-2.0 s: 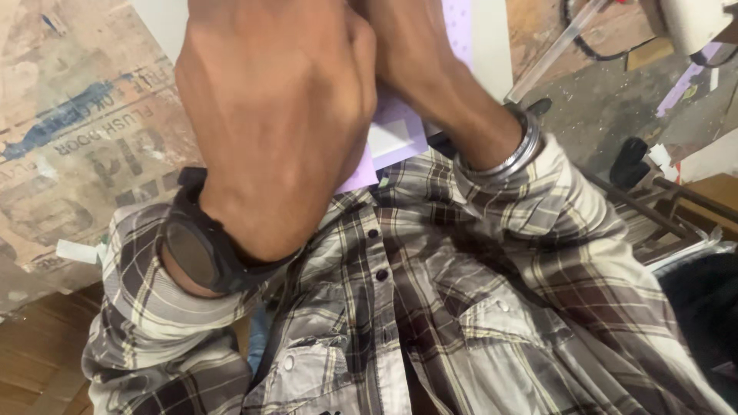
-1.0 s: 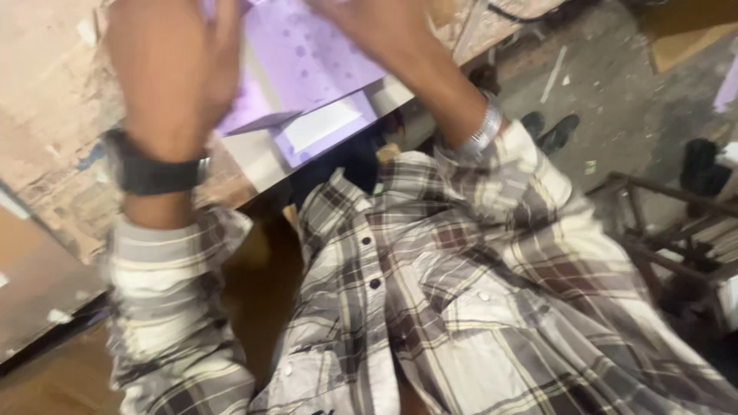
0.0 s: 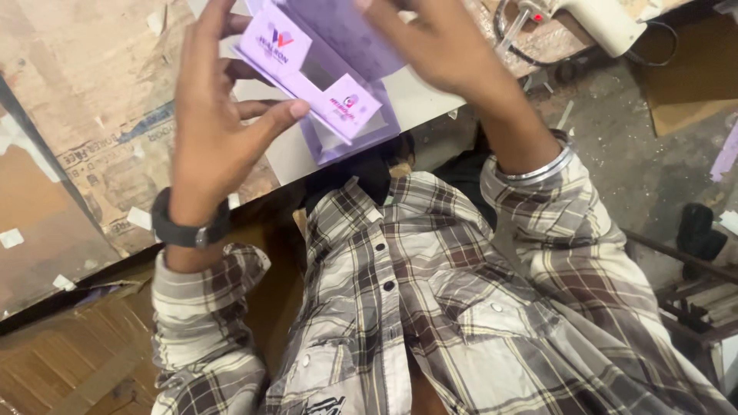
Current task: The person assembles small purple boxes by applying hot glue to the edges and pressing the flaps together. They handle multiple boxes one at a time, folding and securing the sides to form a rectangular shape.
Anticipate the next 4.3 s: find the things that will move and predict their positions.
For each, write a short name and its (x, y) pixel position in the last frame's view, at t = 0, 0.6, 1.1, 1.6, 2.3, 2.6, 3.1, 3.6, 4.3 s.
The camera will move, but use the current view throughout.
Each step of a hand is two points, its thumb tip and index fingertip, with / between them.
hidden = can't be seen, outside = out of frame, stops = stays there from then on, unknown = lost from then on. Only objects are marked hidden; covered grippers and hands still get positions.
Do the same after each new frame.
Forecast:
purple box with dotted cover: (317, 58) (330, 70) (336, 67) (325, 75) (358, 255) (388, 251) (368, 163) (357, 159) (312, 151)
left hand: (299, 100)/outside (296, 40)/(266, 22) (300, 31)/(287, 35) (263, 48)/(238, 26) (254, 256)/(290, 209) (311, 286)/(328, 218) (337, 217)/(307, 142) (324, 204)/(300, 142) (293, 178)/(271, 145)
right hand: (361, 18)/(358, 19) (323, 47)/(334, 12) (354, 53)/(360, 4) (338, 54)/(350, 13) (428, 307)/(454, 327) (411, 290)/(406, 258) (386, 189)/(394, 116) (372, 187)/(378, 117) (360, 167)/(341, 105)

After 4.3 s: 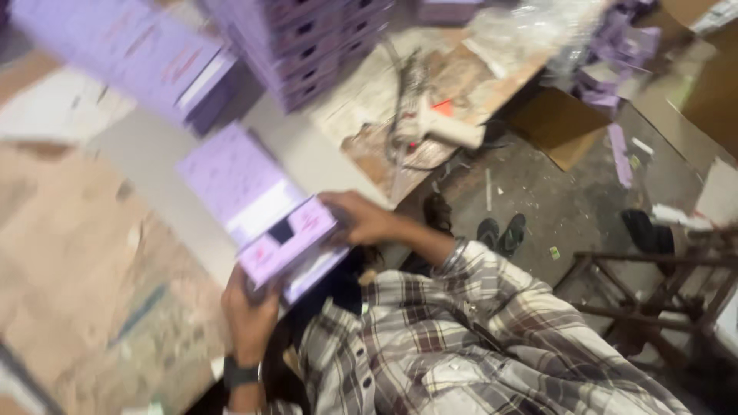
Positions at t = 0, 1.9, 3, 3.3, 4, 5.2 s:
purple notched box tray: hidden outside (300, 201) (296, 163) (280, 158) (290, 158)
white hot glue gun: (429, 118) (429, 118) (429, 118) (429, 118) (429, 118) (368, 174)
left hand: (281, 270)/(258, 249) outside (267, 235)/(234, 176) (287, 210)/(255, 183) (283, 200)/(249, 180) (288, 201)/(251, 180)
right hand: (331, 245)/(305, 205) (489, 136)/(494, 125) (353, 180)/(356, 179) (321, 188)/(305, 169) (312, 196)/(297, 181) (379, 209)/(357, 191)

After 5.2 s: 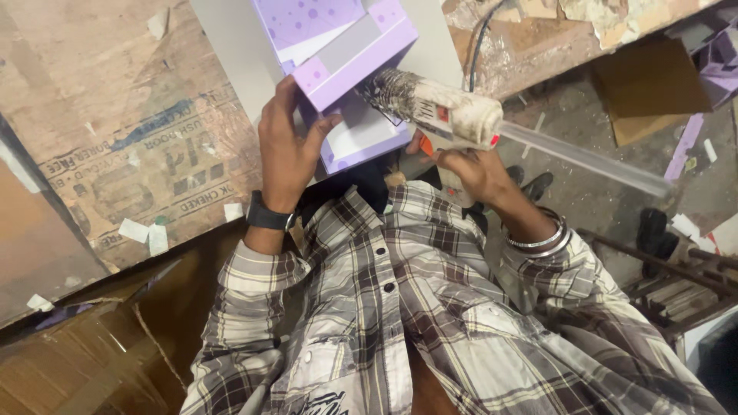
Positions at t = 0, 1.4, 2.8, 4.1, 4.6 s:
purple notched box tray: (355, 58) (357, 63) (337, 58) (371, 78) (375, 77)
white hot glue gun: (444, 112) (538, 24) (507, 3) (475, 207) (477, 199)
left hand: (338, 114)/(299, 71) (344, 117)/(304, 75) (319, 115)/(284, 67) (332, 130)/(318, 78) (338, 132)/(321, 82)
right hand: (438, 156)/(419, 126) (380, 140)/(386, 106) (497, 31)/outside (484, 202)/(462, 187) (491, 193)/(461, 175)

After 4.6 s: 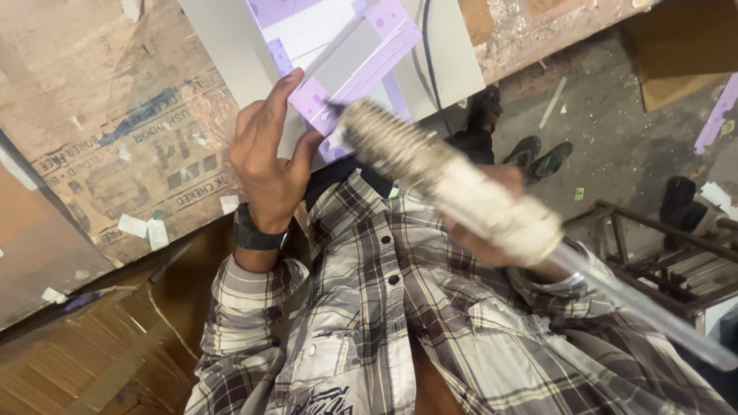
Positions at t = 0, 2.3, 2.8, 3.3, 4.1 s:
purple notched box tray: (354, 67) hidden hidden (329, 36) (378, 83)
white hot glue gun: (467, 196) outside stops
left hand: (320, 127)/(293, 76) (261, 42)/(260, 40) (265, 37)/(252, 35) (281, 68)/(259, 43) (301, 78)/(288, 51)
right hand: (485, 187)/(455, 167) (396, 28)/(393, 23) unknown

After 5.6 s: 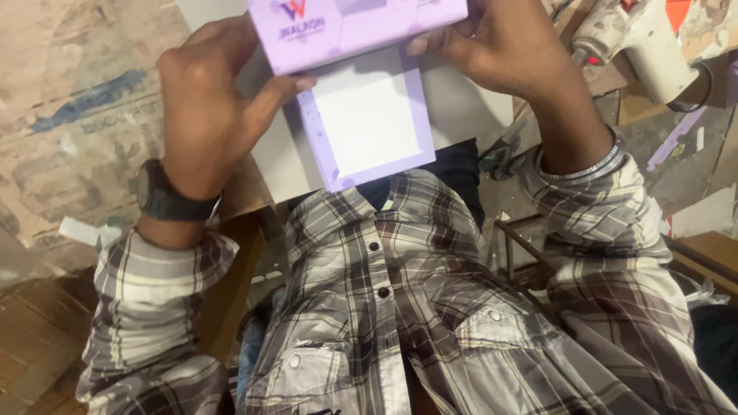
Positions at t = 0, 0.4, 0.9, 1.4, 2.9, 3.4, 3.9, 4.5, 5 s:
purple notched box tray: (357, 25) (365, 27) (363, 23) (398, 11) outside outside outside (301, 2) outside
purple dotted box cover: (363, 104) (363, 104) (363, 104) (363, 104) outside (342, 4) (367, 28) (358, 45) (348, 51)
white hot glue gun: (634, 35) (634, 35) (634, 35) hidden (544, 3) (637, 52) (428, 105) (504, 153) (529, 104)
left hand: (300, 81)/(272, 39) (307, 84)/(277, 30) (317, 97)/(282, 25) (344, 70)/(314, 15) (314, 36)/outside (308, 34)/outside (328, 36)/outside (316, 15)/outside (319, 8)/outside
right hand: (416, 45)/(417, 35) (426, 32)/(422, 28) (441, 43)/(412, 17) outside (521, 73)/(568, 42) (587, 132)/(611, 70) (424, 153)/(407, 140) (482, 187)/(468, 160) (506, 142)/(495, 133)

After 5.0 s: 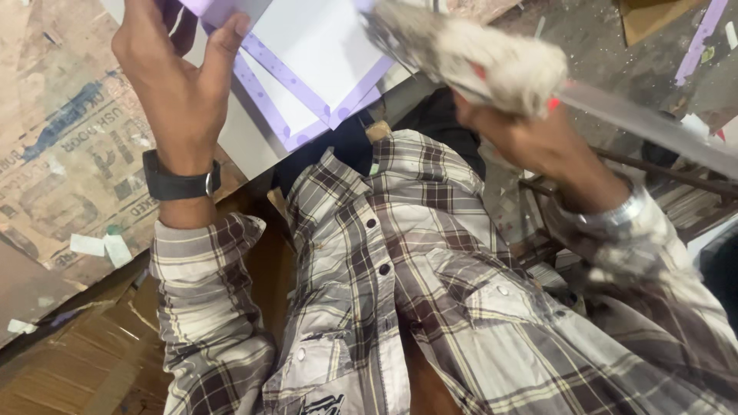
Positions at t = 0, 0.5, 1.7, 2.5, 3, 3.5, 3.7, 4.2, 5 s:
purple notched box tray: (219, 9) (223, 11) (320, 50) outside outside outside outside (230, 5) (263, 53)
purple dotted box cover: (317, 46) (324, 43) (240, 33) (261, 8) outside outside outside (215, 19) (261, 49)
white hot glue gun: (479, 60) (470, 135) hidden outside stops
left hand: (237, 20)/outside (249, 8)/outside (347, 151)/(306, 91) outside outside outside outside (198, 126)/(157, 61) (238, 70)/(150, 2)
right hand: (467, 104)/(456, 97) (474, 171)/(469, 162) (377, 19)/(386, 10) outside unknown

